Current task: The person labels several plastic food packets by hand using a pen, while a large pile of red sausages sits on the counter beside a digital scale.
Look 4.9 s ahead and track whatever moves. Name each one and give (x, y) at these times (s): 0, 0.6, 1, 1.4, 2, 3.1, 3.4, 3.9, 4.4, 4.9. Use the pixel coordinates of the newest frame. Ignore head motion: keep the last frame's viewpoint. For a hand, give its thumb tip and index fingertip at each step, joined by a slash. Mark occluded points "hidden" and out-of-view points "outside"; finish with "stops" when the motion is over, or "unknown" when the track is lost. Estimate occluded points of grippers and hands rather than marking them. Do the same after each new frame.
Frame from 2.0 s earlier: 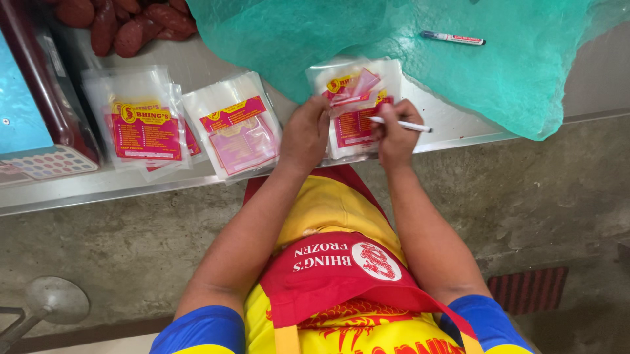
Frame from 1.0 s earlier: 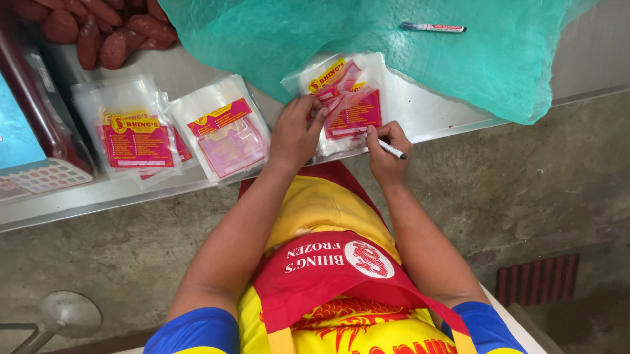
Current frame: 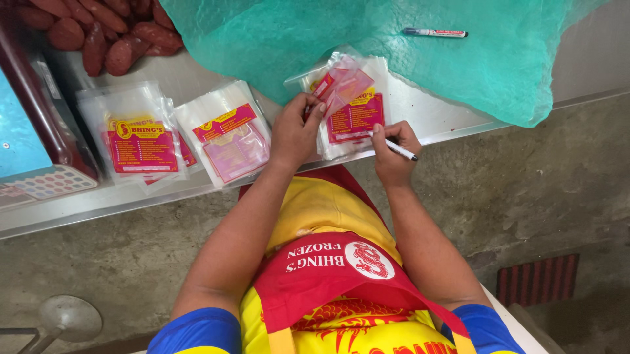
white marker pen: (396, 148) (360, 128) (416, 129) (440, 155) (387, 153) (387, 153) (364, 134) (361, 133) (411, 159) (409, 162)
bunch of printed plastic packets: (342, 84) (335, 81) (341, 91) (346, 96) (343, 89) (339, 83) (340, 82) (340, 82) (347, 94) (351, 99)
left hand: (323, 107)/(318, 107) (318, 102)/(312, 102) (320, 111)/(324, 107) (338, 138)/(334, 130) (331, 116)/(325, 112) (328, 112)/(323, 108) (324, 105)/(319, 100) (323, 106)/(319, 101) (334, 136)/(333, 124) (336, 126)/(330, 119)
right hand: (377, 125)/(382, 137) (341, 110)/(349, 122) (403, 111)/(409, 124) (434, 138)/(435, 147) (373, 128)/(379, 143) (368, 130)/(375, 142) (345, 115)/(353, 127) (343, 116)/(351, 129) (399, 141)/(403, 148) (396, 143)/(400, 151)

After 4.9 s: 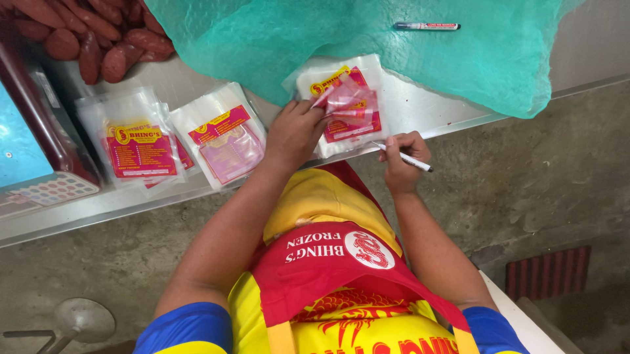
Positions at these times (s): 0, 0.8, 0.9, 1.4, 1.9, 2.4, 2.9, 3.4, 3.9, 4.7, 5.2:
white marker pen: (405, 157) (392, 151) (389, 149) (387, 148) (391, 148) (356, 128) (376, 124) (434, 141) (432, 141) (436, 141) (406, 135)
bunch of printed plastic packets: (343, 95) (344, 91) (344, 89) (343, 86) (336, 82) (335, 80) (337, 81) (346, 93) (346, 88) (346, 92) (263, 81)
left hand: (329, 123)/(323, 117) (326, 116)/(322, 117) (327, 113)/(321, 117) (327, 112)/(320, 114) (323, 103)/(315, 110) (316, 96)/(310, 106) (318, 98)/(311, 108) (328, 131)/(337, 121) (334, 140)/(335, 130) (334, 126)/(330, 120) (249, 115)/(246, 108)
right hand: (391, 139)/(395, 146) (374, 129)/(380, 140) (372, 127)/(378, 139) (368, 127)/(375, 140) (371, 127)/(377, 139) (335, 110)/(345, 122) (358, 107)/(365, 118) (431, 123)/(431, 133) (429, 122)/(428, 132) (435, 122)/(432, 132) (388, 123)/(394, 130)

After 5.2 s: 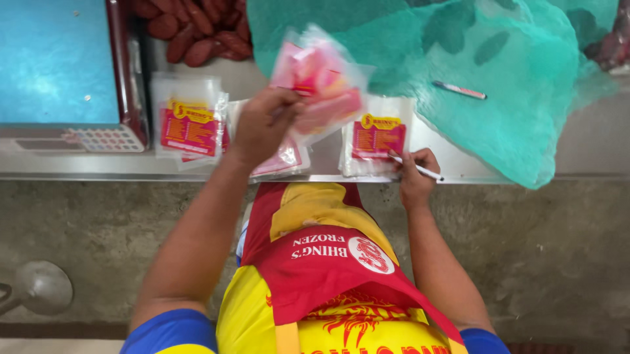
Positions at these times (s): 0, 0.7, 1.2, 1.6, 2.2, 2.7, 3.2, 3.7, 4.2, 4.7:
white marker pen: (417, 168) (419, 155) (421, 151) (423, 150) (424, 149) (425, 148) (425, 147) (424, 147) (437, 145) (407, 151)
bunch of printed plastic packets: (317, 84) (182, 111) (164, 106) (161, 100) (156, 85) (184, 112) (183, 121) (182, 117) (179, 113) (179, 113)
left hand: (297, 108)/(296, 102) (192, 155)/(192, 149) (172, 168)/(176, 155) (182, 119)/(143, 106) (120, 98)/(117, 99) (219, 139)/(194, 114) (221, 157)/(195, 132) (204, 122)/(159, 105) (282, 132)/(278, 111) (356, 161)/(363, 133)
right hand: (404, 154)/(408, 161) (406, 143)/(411, 150) (408, 137)/(413, 143) (411, 137)/(416, 143) (412, 135)/(417, 142) (413, 134)/(418, 141) (414, 133)/(419, 140) (413, 135)/(418, 141) (428, 133)/(431, 137) (393, 129)/(397, 140)

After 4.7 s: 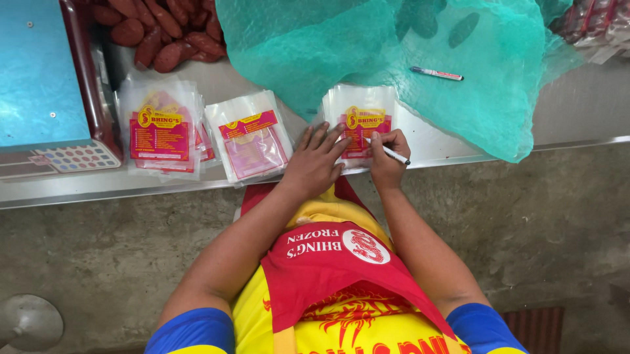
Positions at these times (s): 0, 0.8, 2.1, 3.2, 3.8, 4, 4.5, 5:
white marker pen: (390, 152) (368, 143) (386, 165) (387, 168) (384, 168) (393, 167) (370, 143) (405, 147)
bunch of printed plastic packets: (362, 126) (362, 126) (362, 126) (358, 126) (360, 124) (356, 115) (354, 111) (358, 119)
left hand: (341, 165)/(346, 138) (339, 165)/(343, 141) (340, 163)/(343, 139) (339, 135)/(337, 128) (336, 131)/(335, 126) (332, 121)/(330, 119) (329, 117)/(326, 116) (335, 135)/(341, 128)
right hand: (374, 132)/(379, 142) (352, 128)/(358, 138) (370, 149)/(375, 159) (373, 149)/(379, 160) (368, 153)/(373, 162) (377, 146)/(382, 158) (356, 127)/(361, 139) (390, 131)/(395, 142)

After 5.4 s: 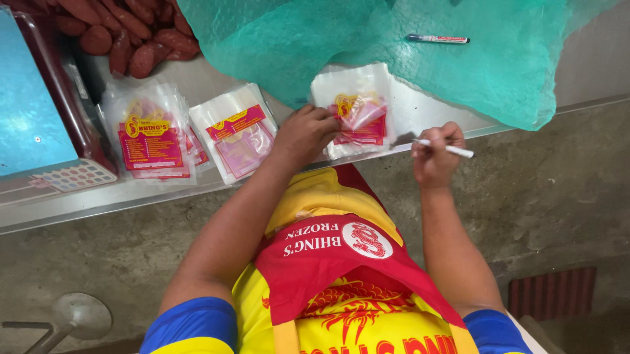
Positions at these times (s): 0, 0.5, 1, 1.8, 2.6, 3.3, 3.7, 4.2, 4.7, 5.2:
white marker pen: (444, 148) (388, 147) (387, 147) (372, 134) (396, 126) (404, 143) (389, 144) (383, 146) (364, 128) (359, 128)
bunch of printed plastic packets: (356, 111) (348, 88) (347, 88) (344, 82) (351, 100) (351, 91) (348, 91) stops
left hand: (336, 135)/(337, 130) (328, 108)/(323, 107) (327, 108)/(322, 107) (316, 95)/(315, 97) (330, 125)/(329, 114) (328, 111)/(323, 114) (326, 109)/(320, 113) stops
right hand: (439, 134)/(444, 141) (373, 129)/(380, 142) (369, 129)/(377, 141) (354, 118)/(362, 128) (376, 113)/(383, 121) (397, 125)/(402, 135) (371, 129)/(380, 140) (363, 135)/(372, 145) (345, 114)/(354, 125) (341, 115)/(350, 125)

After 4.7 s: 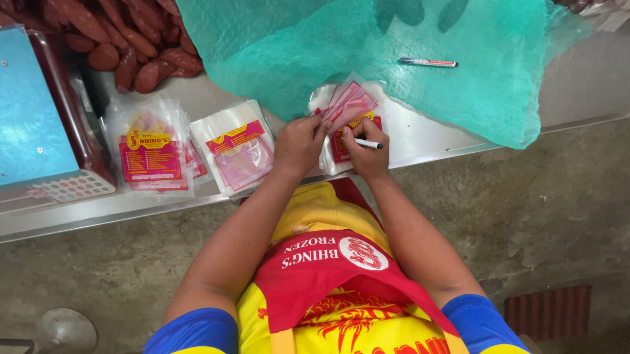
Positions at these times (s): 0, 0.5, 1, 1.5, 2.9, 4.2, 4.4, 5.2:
white marker pen: (364, 143) (360, 142) (416, 138) (400, 171) (382, 159) (403, 139) (419, 147) (389, 165)
bunch of printed plastic packets: (348, 104) (347, 104) (352, 121) (350, 117) (347, 114) (352, 125) (358, 129) (346, 114)
left hand: (327, 122)/(321, 128) (326, 123)/(322, 127) (338, 159)/(333, 141) (329, 139)/(330, 122) (327, 135)/(325, 125) (345, 159)/(335, 136) (332, 148)/(335, 139) (327, 136)/(327, 122)
right hand: (346, 130)/(355, 139) (342, 130)/(351, 140) (407, 122)/(409, 130) (385, 152)/(389, 158) (363, 147)/(372, 157) (394, 123)/(399, 131) (412, 132)/(417, 138) (373, 149)/(381, 160)

